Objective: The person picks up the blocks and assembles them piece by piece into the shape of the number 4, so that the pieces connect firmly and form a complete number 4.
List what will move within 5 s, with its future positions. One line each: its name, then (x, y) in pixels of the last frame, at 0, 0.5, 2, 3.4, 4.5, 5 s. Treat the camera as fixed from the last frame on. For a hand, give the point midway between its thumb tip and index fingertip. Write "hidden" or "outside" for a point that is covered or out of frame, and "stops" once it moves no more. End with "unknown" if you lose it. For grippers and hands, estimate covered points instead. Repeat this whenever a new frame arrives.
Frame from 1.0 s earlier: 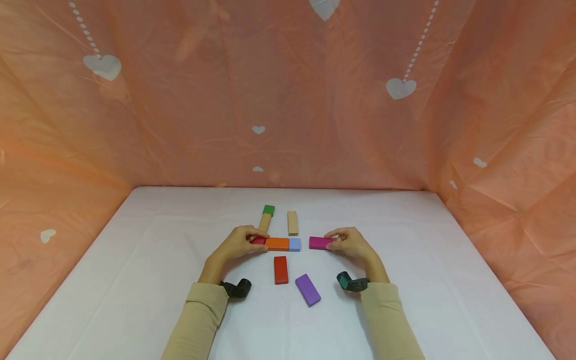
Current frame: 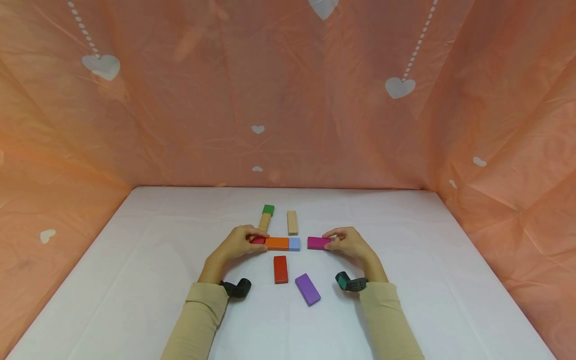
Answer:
right hand: (321, 243) (320, 243) (317, 243) (314, 243) (313, 240) (309, 232)

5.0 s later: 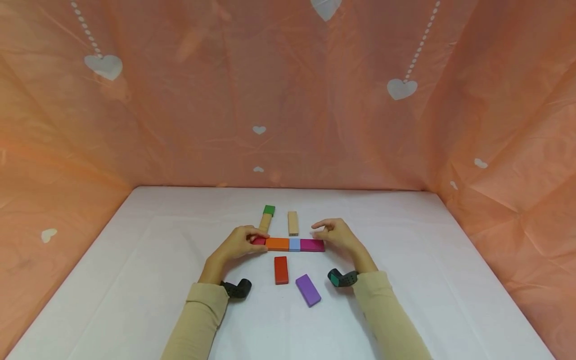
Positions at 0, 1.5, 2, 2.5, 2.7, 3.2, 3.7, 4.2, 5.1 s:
right hand: (309, 233) (295, 219) stops

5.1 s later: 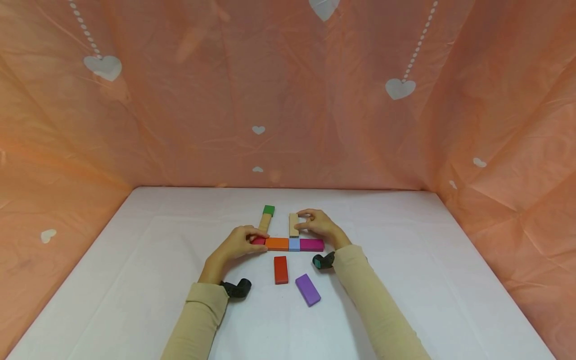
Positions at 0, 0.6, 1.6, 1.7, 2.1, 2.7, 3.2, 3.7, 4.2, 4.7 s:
right hand: (292, 221) (292, 222) (292, 223) (293, 223) (293, 224) (293, 223) (298, 220) (297, 223) (298, 230) (293, 238)

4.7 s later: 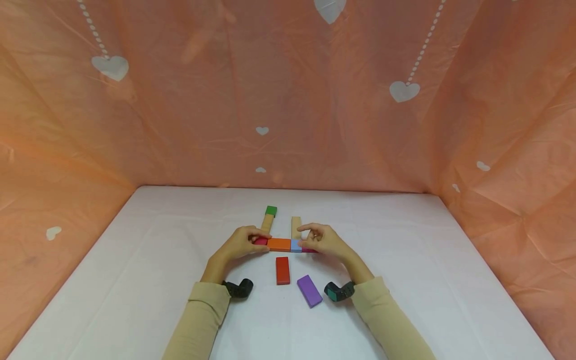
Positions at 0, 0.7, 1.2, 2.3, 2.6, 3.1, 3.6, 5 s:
right hand: (296, 238) (291, 252) (289, 259) (283, 270) (283, 271) (283, 271) (283, 270) (288, 268)

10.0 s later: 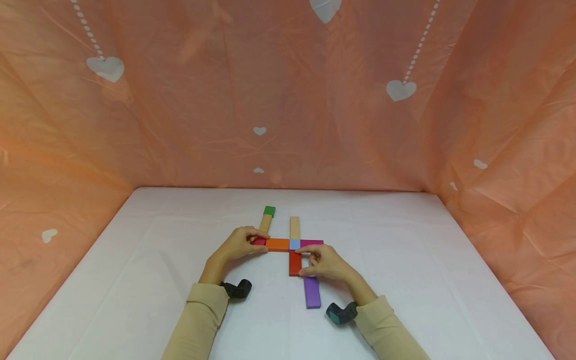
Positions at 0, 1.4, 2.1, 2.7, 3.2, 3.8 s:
right hand: (294, 264) (298, 270) (304, 278) (306, 286) (309, 294) (311, 294)

